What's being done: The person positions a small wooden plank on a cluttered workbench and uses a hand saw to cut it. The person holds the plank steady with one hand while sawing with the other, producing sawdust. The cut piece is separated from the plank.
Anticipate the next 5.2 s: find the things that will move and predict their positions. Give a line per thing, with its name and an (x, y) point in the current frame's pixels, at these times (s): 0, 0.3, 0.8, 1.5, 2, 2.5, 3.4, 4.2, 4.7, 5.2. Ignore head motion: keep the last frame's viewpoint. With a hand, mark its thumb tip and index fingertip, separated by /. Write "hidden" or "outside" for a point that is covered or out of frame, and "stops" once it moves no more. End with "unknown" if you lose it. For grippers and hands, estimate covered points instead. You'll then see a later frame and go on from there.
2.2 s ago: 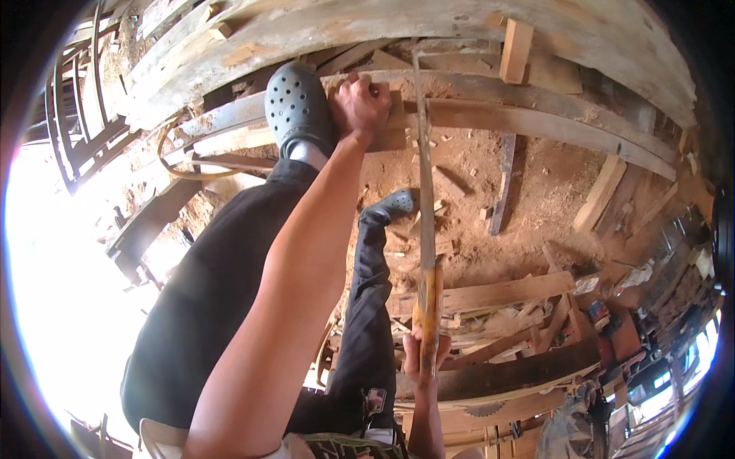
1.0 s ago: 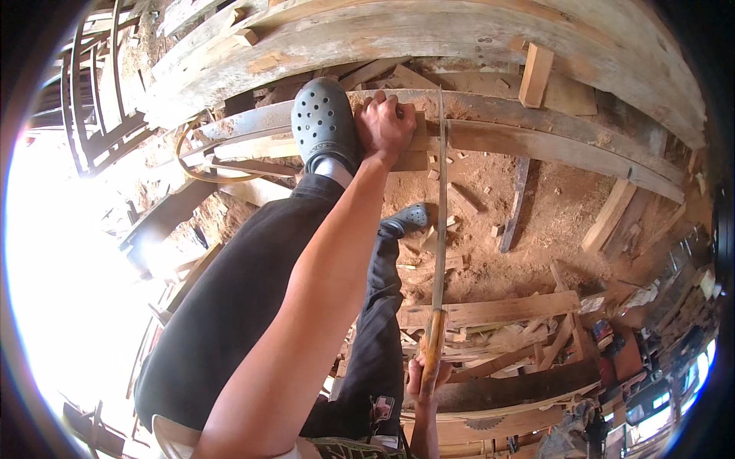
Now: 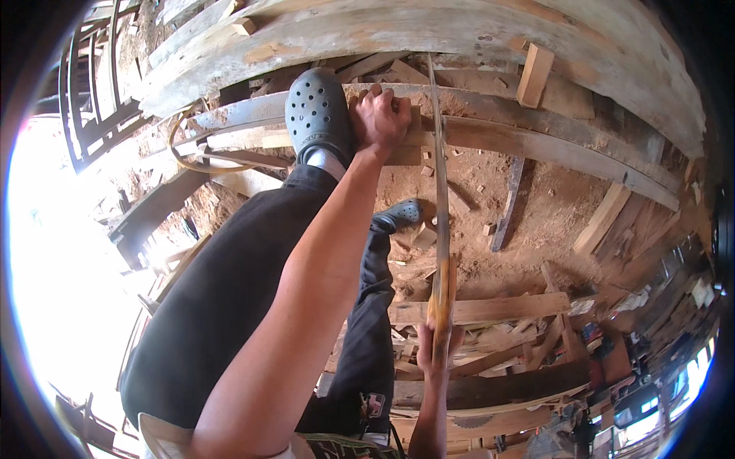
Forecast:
hand saw with yellow handle: (443, 229) (438, 279) (445, 269) (447, 232) (452, 226) (450, 215) (445, 289) (443, 213) (439, 214) (447, 203)
right hand: (417, 341)/(425, 339) (411, 369)/(420, 365) (410, 362)/(427, 356) (417, 338)/(424, 333) (424, 332)/(432, 330) (423, 318)/(440, 313) (414, 366)/(425, 363) (411, 320)/(424, 316) (407, 309)/(422, 305) (416, 315)/(430, 303)

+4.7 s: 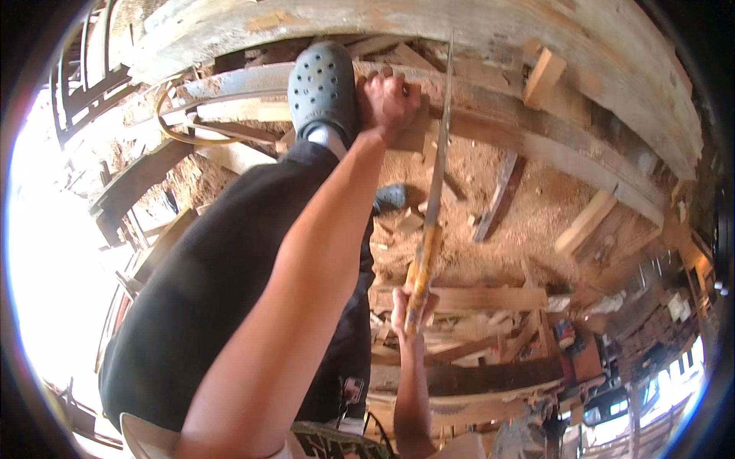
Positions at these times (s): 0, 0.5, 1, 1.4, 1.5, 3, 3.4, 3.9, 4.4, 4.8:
hand saw with yellow handle: (434, 202) (444, 192) (444, 231) (443, 266) (446, 249) (441, 194) (434, 201) (433, 243) (406, 232) (390, 219)
left hand: (413, 87)/(404, 85) (415, 85)/(404, 85) (416, 85)/(403, 83) (414, 83)/(402, 82) (414, 84)/(403, 83) (413, 86)/(401, 84) (413, 86)/(402, 86) (410, 82)/(400, 84) (404, 75)/(394, 74) (398, 123)/(400, 105)
right hand: (395, 296)/(411, 292) (405, 303)/(420, 291) (409, 331)/(426, 324) (404, 357)/(426, 344) (410, 335)/(429, 326) (402, 284)/(416, 277) (401, 291)/(406, 297) (401, 326)/(405, 327) (372, 304)/(376, 311) (359, 280)/(364, 290)

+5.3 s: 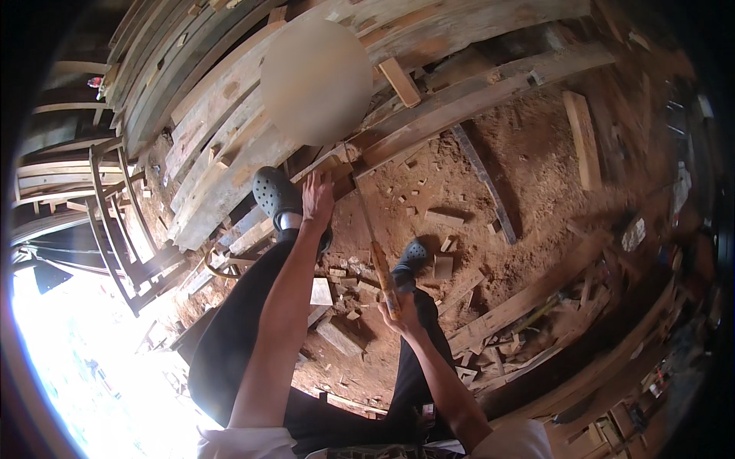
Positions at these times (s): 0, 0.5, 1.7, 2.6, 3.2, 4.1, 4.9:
hand saw with yellow handle: (373, 241) (390, 234) (373, 218) (401, 234) (391, 227) (384, 214) (386, 215)
small wooden plank: (325, 174) (325, 177) (330, 181) (341, 183) stops
left hand: (331, 186)/(329, 170) (334, 183)/(332, 172) (323, 159)/(326, 172) (335, 166)/(338, 173) (333, 161)/(334, 169) stops
right hand: (379, 301)/(387, 305) (394, 297)/(402, 309) (376, 300)/(390, 306) (411, 315)/(417, 314) (401, 300)/(410, 302) (394, 287)/(405, 292) (396, 292)/(405, 293)

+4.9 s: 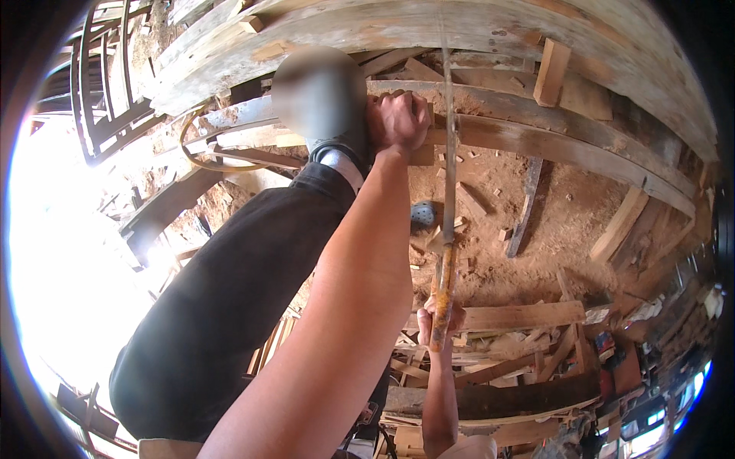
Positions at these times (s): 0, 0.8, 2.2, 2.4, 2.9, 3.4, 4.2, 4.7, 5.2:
hand saw with yellow handle: (449, 212) (442, 203) (446, 203) (451, 206) (450, 257) (449, 274) (469, 286) (458, 301) (461, 263)
right hand: (420, 310)/(427, 313) (412, 298)/(419, 305) (419, 297)/(425, 306) (419, 298)/(425, 310) (415, 354)/(425, 353) (411, 371)/(419, 373) (424, 399)/(442, 396) (421, 406)/(439, 399) (426, 382)/(447, 364)

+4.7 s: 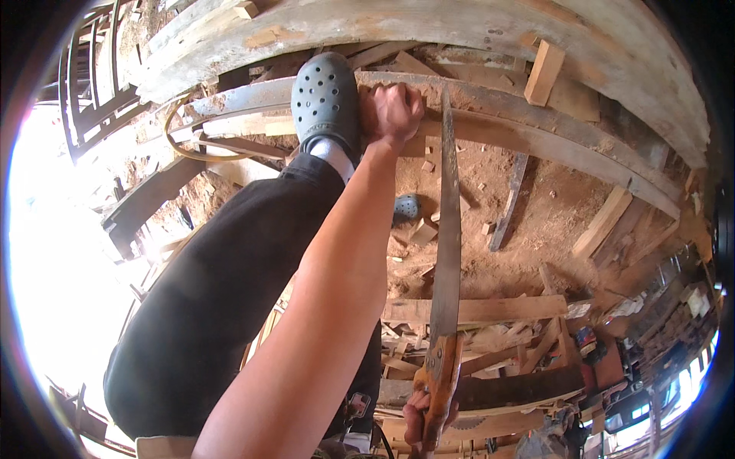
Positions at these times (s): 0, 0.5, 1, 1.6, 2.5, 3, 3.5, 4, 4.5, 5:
hand saw with yellow handle: (446, 293) (449, 255) (445, 254) (439, 220) (441, 231) (442, 211) (442, 239) (447, 211) (432, 236) (427, 260)
right hand: (412, 398)/(430, 390) (416, 374)/(437, 355) (408, 357)/(421, 353) (405, 333)/(414, 338) (405, 326)/(419, 329) (406, 325)/(424, 321) (407, 335)/(423, 329) (406, 327)/(420, 325) (397, 333)/(399, 329) (398, 343)/(410, 334)

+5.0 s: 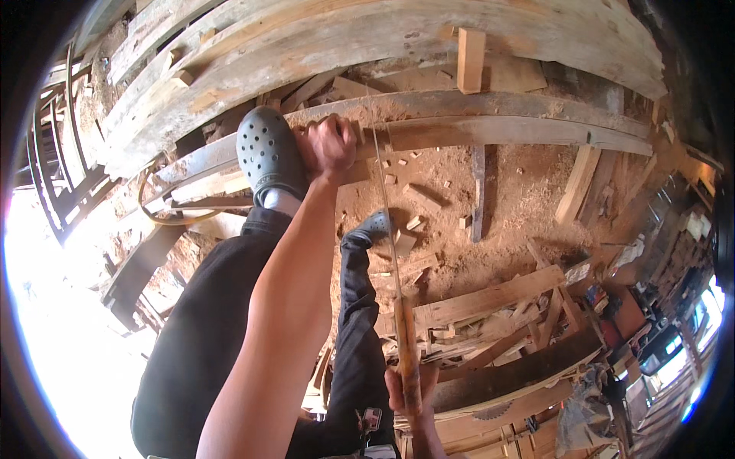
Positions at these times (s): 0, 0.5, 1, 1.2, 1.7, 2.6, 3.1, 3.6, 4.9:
hand saw with yellow handle: (396, 273) (386, 233) (402, 286) (405, 259) (405, 294) (411, 282) (397, 232) (396, 208) (398, 233)
left hand: (345, 122)/(342, 127) (346, 122)/(342, 126) (346, 121)/(342, 127) (346, 121)/(342, 125) (347, 120)/(342, 126) (351, 121)/(347, 126) (352, 120)/(347, 126) (347, 119)/(341, 122) (344, 115)/(340, 111)
right hand: (389, 355)/(397, 344) (381, 336)/(384, 333) (393, 393)/(401, 395) (402, 349)/(409, 360) (396, 399)/(407, 397) (404, 388)/(407, 377) (387, 333)/(397, 337) (388, 302)/(396, 299) (389, 344)/(397, 343)

